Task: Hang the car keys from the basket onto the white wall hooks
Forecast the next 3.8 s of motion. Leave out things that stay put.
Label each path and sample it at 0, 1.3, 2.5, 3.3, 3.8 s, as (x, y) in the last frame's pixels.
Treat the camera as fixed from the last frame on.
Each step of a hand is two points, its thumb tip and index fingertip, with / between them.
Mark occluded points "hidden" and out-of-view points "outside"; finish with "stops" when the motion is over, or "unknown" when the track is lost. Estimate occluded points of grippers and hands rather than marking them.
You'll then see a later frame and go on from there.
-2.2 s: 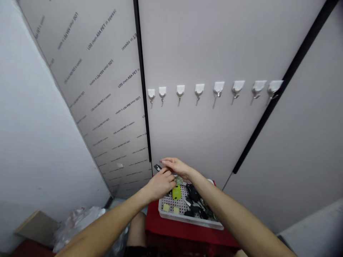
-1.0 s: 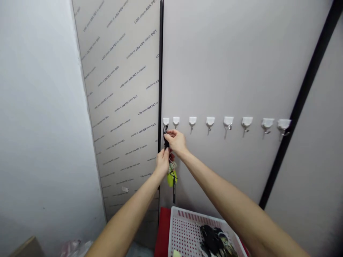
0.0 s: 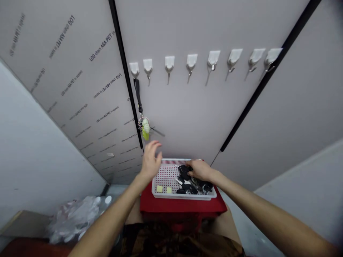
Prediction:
pair of black oval-headed keys: (184, 171) (174, 163) (153, 100) (150, 93) (150, 93)
left hand: (158, 153)/(161, 145) (177, 157)/(175, 156) (151, 86)/(152, 89) (173, 155)/(177, 151) (182, 181)/(182, 180)
right hand: (189, 174)/(185, 169) (180, 154)/(178, 154) (156, 89)/(156, 94) (179, 149)/(178, 151) (189, 171)/(186, 170)

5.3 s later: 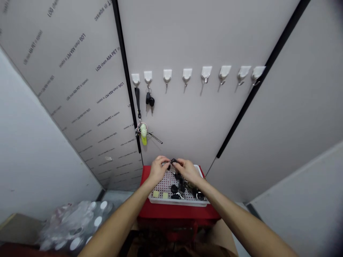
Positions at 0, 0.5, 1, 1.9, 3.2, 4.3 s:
large bunch of black-headed keys: (173, 166) (167, 134) (167, 91) (165, 96) stops
small bunch of black-headed keys: hidden hidden hidden (175, 185) (172, 171) (182, 93)
left hand: (169, 163)/(171, 163) (168, 125)/(168, 129) (160, 87)/(165, 83) (172, 195)/(173, 187) (173, 174)/(174, 171) (181, 98)/(183, 89)
right hand: (174, 163)/(175, 169) (170, 127)/(169, 131) (168, 82)/(168, 88) (180, 191)/(178, 185) (174, 169)/(174, 171) (189, 85)/(185, 83)

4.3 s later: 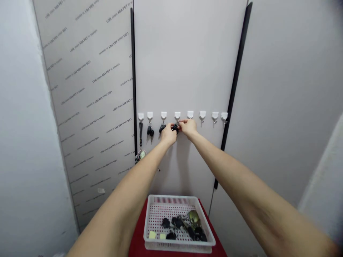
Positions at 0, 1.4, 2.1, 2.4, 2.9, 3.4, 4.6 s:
brass key bunch with metal rings: (193, 217) (181, 200) (190, 162) (194, 132) (189, 136) stops
black car key with silver clip: hidden (201, 231) (201, 231) (201, 231) (201, 231) (189, 233) (187, 212)
left hand: (175, 132)/(176, 126) (178, 188)/(180, 189) (187, 158)/(188, 154) (190, 136)/(194, 128) (181, 166)/(184, 159) (181, 229)/(186, 231) (184, 216)/(184, 206)
right hand: (179, 123)/(177, 122) (187, 194)/(184, 193) (192, 150)/(192, 153) (197, 121)/(197, 122) (196, 140)/(195, 135) (195, 240)/(190, 234) (191, 210)/(185, 209)

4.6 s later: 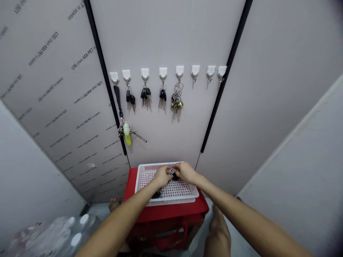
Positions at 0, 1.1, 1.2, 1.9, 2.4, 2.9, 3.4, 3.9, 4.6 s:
black car key with silver clip: (174, 174) (191, 116) (196, 104) (190, 105) stops
black-headed keys on a wide ring: (157, 195) (157, 195) (157, 195) (157, 195) (156, 189) (161, 186) (177, 155) (209, 95) (207, 93)
pair of black round-headed keys: (157, 184) (157, 184) (157, 184) (157, 184) (153, 187) (151, 188) (153, 184) stops
left hand: (171, 177)/(171, 170) (194, 117)/(195, 120) (198, 107)/(197, 107) (185, 132)/(186, 124) (153, 189)/(155, 184) (151, 185)/(156, 183) (180, 161)/(182, 155) (209, 100)/(213, 100) (175, 153)/(177, 148)
right hand: (178, 173)/(172, 172) (194, 108)/(197, 107) (198, 94)/(201, 92) (197, 96)/(194, 93) (160, 187)/(157, 188) (165, 185)/(164, 185) (179, 152)/(180, 151) (215, 84)/(216, 85) (203, 117)/(199, 113)

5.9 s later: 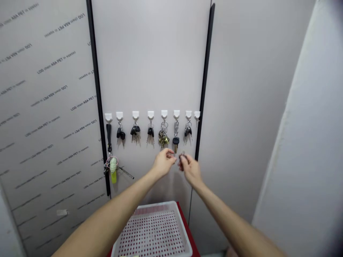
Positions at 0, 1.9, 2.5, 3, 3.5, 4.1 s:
pair of black round-headed keys: (182, 160) (197, 129) stops
right hand: (182, 157)/(178, 159) (171, 182)/(170, 185) (164, 194)/(163, 198) (161, 240)/(155, 233) (153, 146)/(172, 119) (168, 141)/(170, 128)

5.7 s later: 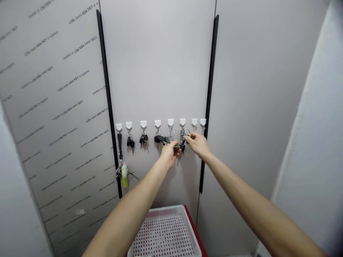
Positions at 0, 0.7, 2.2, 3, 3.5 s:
large bunch of black-headed keys: (144, 140) (144, 140) (144, 125) (143, 128) (150, 158)
small bunch of black-headed keys: (157, 137) hidden (158, 123) (154, 155) (160, 160)
brass key bunch with metal rings: hidden (167, 137) (148, 232) stops
black car key with silver clip: hidden (160, 140) (160, 214) stops
black-headed keys on a wide ring: (184, 143) (190, 143) (164, 235) stops
pair of black round-headed keys: hidden (189, 132) (171, 244) stops
right hand: (184, 136)/(186, 140) (187, 127)/(189, 128) (157, 123)/(157, 120) (154, 150)/(150, 143) (156, 161)/(151, 154)

